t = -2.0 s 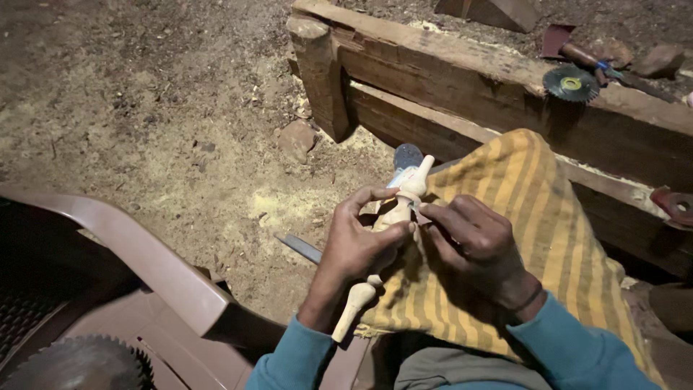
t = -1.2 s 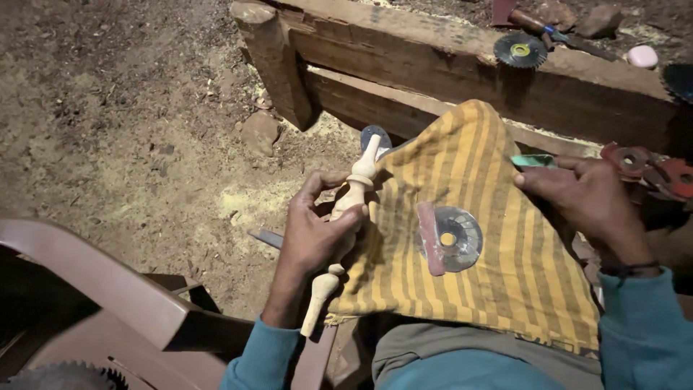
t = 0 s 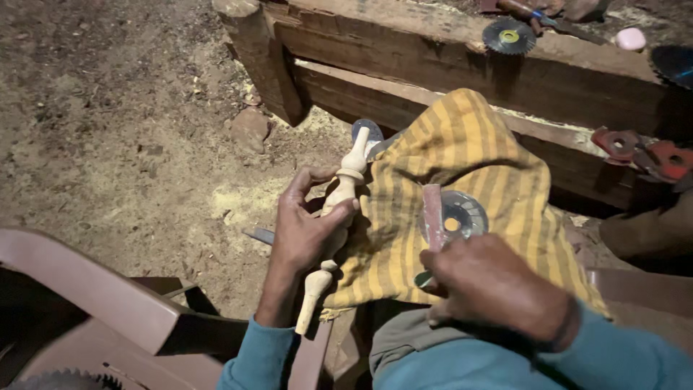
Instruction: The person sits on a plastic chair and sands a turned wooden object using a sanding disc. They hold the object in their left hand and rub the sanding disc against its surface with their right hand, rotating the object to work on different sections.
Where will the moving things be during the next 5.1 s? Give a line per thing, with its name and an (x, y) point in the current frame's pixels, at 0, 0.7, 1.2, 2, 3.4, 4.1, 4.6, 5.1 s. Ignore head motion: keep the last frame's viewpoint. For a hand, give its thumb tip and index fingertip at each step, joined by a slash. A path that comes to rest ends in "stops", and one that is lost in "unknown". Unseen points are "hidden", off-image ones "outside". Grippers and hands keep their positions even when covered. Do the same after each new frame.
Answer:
turned wooden spindle: (335, 227) (331, 226) (333, 233) (330, 239) (337, 204) (367, 194) (366, 196) (376, 194)
green-backed maroon sandpaper piece: (427, 281) (452, 258) (391, 153) (360, 195) (433, 167) (420, 164) (411, 191) (424, 177)
yellow striped cloth: (460, 217) (449, 244) stops
left hand: (353, 205)/(339, 181) (352, 202)/(340, 176) (358, 209)/(341, 173) (361, 218)/(344, 178) (321, 139)/(338, 142) (388, 149)/(384, 155) (397, 152)/(393, 152) (412, 160)/(404, 158)
right hand: (437, 315)/(434, 270) (445, 278)/(447, 259) (395, 161)/(395, 156) (370, 202)/(362, 184) (443, 149)/(437, 142) (413, 177)/(425, 155) (410, 181)/(412, 144) (426, 166)/(416, 168)

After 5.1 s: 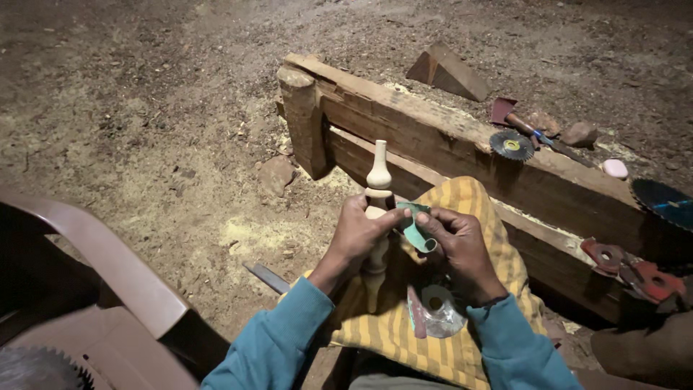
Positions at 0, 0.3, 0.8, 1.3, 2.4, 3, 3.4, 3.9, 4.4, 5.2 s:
turned wooden spindle: (376, 227) (379, 225) (382, 226) (389, 232) (420, 289) (423, 294) stops
green-backed maroon sandpaper piece: (417, 227) (424, 232) (426, 235) (440, 219) (451, 207) (430, 227) (403, 197) (402, 201) (415, 216) (431, 231)
left hand: (409, 211)/(404, 209) (410, 214)/(413, 208) (413, 216)/(415, 207) (413, 202)/(414, 202) (433, 250)/(406, 236) (423, 207)/(422, 195) (389, 174)/(386, 173) (392, 177)/(391, 178) (404, 187)/(404, 185) (426, 209)/(428, 199)
right hand: (420, 219)/(412, 219) (426, 219)/(420, 209) (430, 218)/(425, 211) (450, 202)/(443, 198) (459, 193)/(457, 186) (437, 210)/(435, 194) (411, 229)/(420, 218) (407, 233)/(417, 232) (434, 215)/(437, 198) (436, 217)/(432, 201)

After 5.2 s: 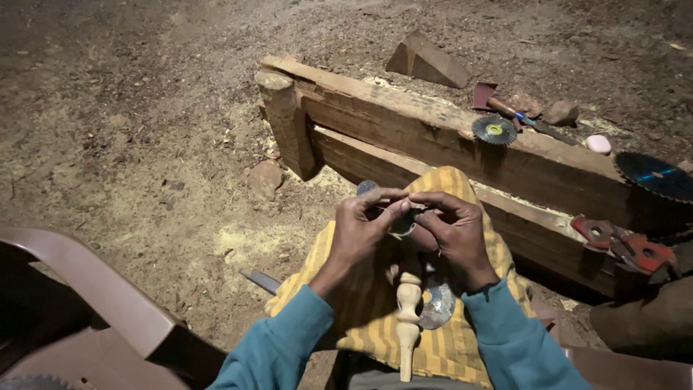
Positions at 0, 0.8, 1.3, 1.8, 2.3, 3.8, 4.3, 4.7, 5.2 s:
green-backed maroon sandpaper piece: (413, 227) (414, 229) (414, 226) (417, 226) (417, 226) (419, 211) (424, 206) (443, 188) (446, 185)
left hand: (405, 206)/(406, 196) (401, 208)/(405, 200) (401, 207)/(405, 201) (402, 211)/(406, 203) (403, 213)/(406, 203) (403, 213)/(406, 202) (406, 215)/(406, 204) (422, 257)/(397, 230) (424, 273)/(391, 217)
right hand: (417, 213)/(412, 197) (413, 212)/(411, 202) (414, 211)/(412, 201) (417, 212)/(412, 203) (419, 212)/(413, 203) (417, 213)/(411, 201) (422, 208)/(425, 187) (451, 186)/(448, 177) (456, 186)/(452, 167)

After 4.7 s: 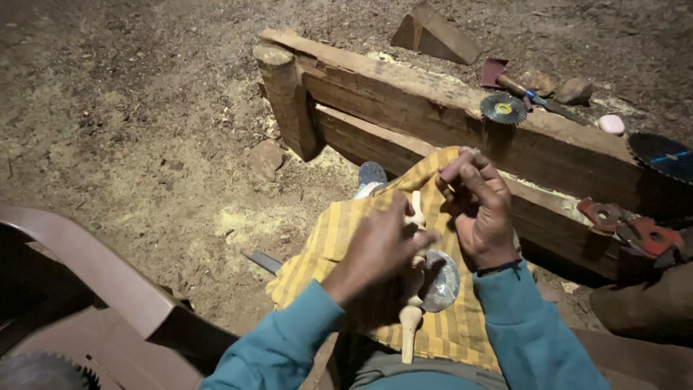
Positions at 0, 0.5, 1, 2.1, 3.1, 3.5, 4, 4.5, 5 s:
turned wooden spindle: (414, 275) (412, 269) (352, 216) (401, 146) (278, 196) (278, 205) (271, 210) (273, 207) (287, 203)
green-backed maroon sandpaper piece: (457, 169) (460, 167) (438, 176) (449, 182) (381, 205) (365, 209) (346, 220) (337, 216) (346, 212)
left hand: (431, 241)/(405, 213) (433, 257)/(400, 199) (361, 229)/(366, 181) (390, 157)/(297, 65) (191, 153)/(250, 161) (223, 168)/(260, 177) (237, 177)/(270, 181) (235, 172)/(267, 179) (252, 170)/(279, 178)
right hand: (466, 167)/(462, 157) (471, 167)/(466, 147) (445, 178)/(435, 166) (459, 178)/(442, 175) (383, 210)/(383, 200) (368, 211)/(371, 202) (349, 229)/(347, 209) (350, 225)/(337, 206) (354, 216)/(342, 203)

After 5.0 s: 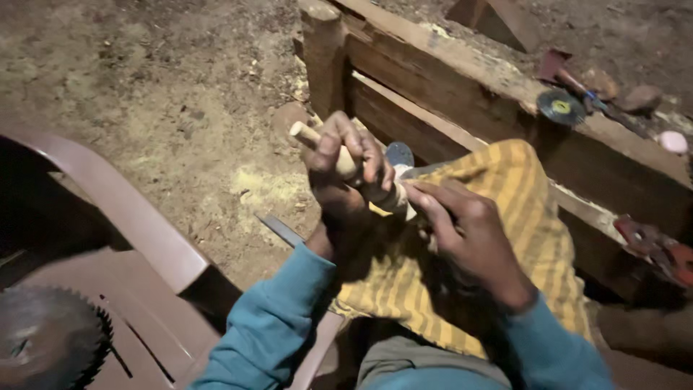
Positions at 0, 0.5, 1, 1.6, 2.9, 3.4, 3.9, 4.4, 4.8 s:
turned wooden spindle: (365, 178) (363, 183) (345, 172) (323, 163) (328, 170) (343, 148) (345, 148) (326, 158) (322, 163)
green-backed maroon sandpaper piece: (413, 195) (420, 201) (446, 179) (444, 187) (388, 218) (390, 188) (405, 180) (388, 186) (385, 183)
left hand: (328, 136)/(351, 149) (315, 133)/(344, 153) (274, 133)/(311, 142) (246, 119)/(289, 129) (284, 125)/(307, 144) (308, 86)/(333, 101) (269, 29)/(320, 80) (264, 60)/(311, 108) (259, 78)/(303, 119)
right hand: (422, 201)/(409, 184) (437, 204)/(421, 190) (464, 188)/(446, 175) (462, 195)/(445, 179) (406, 222)/(388, 203) (400, 196)/(396, 179) (414, 182)/(408, 168) (405, 188)/(391, 178) (400, 187)/(388, 171)

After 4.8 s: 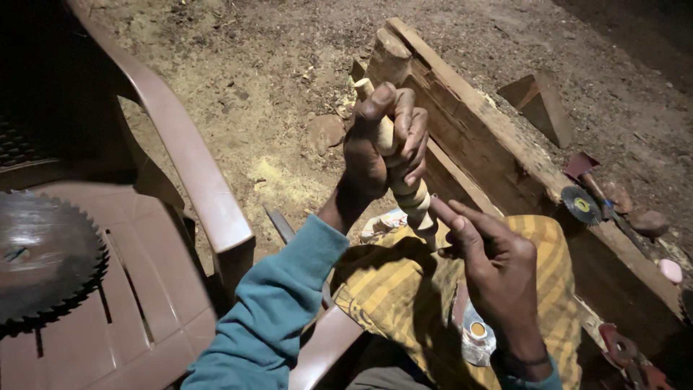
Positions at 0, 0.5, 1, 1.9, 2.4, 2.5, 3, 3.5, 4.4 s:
turned wooden spindle: (402, 173) (408, 170) (408, 176) (423, 178) (427, 186) (426, 184) (428, 186) (432, 177) (423, 179)
green-backed maroon sandpaper piece: (442, 210) (443, 209) (441, 212) (445, 213) (455, 221) (452, 217) (455, 221) (455, 218) (448, 214)
left hand: (380, 83)/(398, 130) (403, 95)/(410, 131) (402, 104)/(404, 140) (408, 116)/(411, 146) (405, 122)/(410, 153) (406, 121)/(410, 151) (391, 113)/(412, 124) (397, 90)/(419, 125) (389, 95)/(402, 143)
right hand: (458, 218)/(446, 201) (454, 214)/(443, 198) (454, 217)/(441, 204) (452, 220)/(441, 206) (468, 227)/(451, 212) (459, 219)/(442, 208) (463, 227)/(449, 208) (459, 225)/(452, 208) (457, 226)/(448, 208)

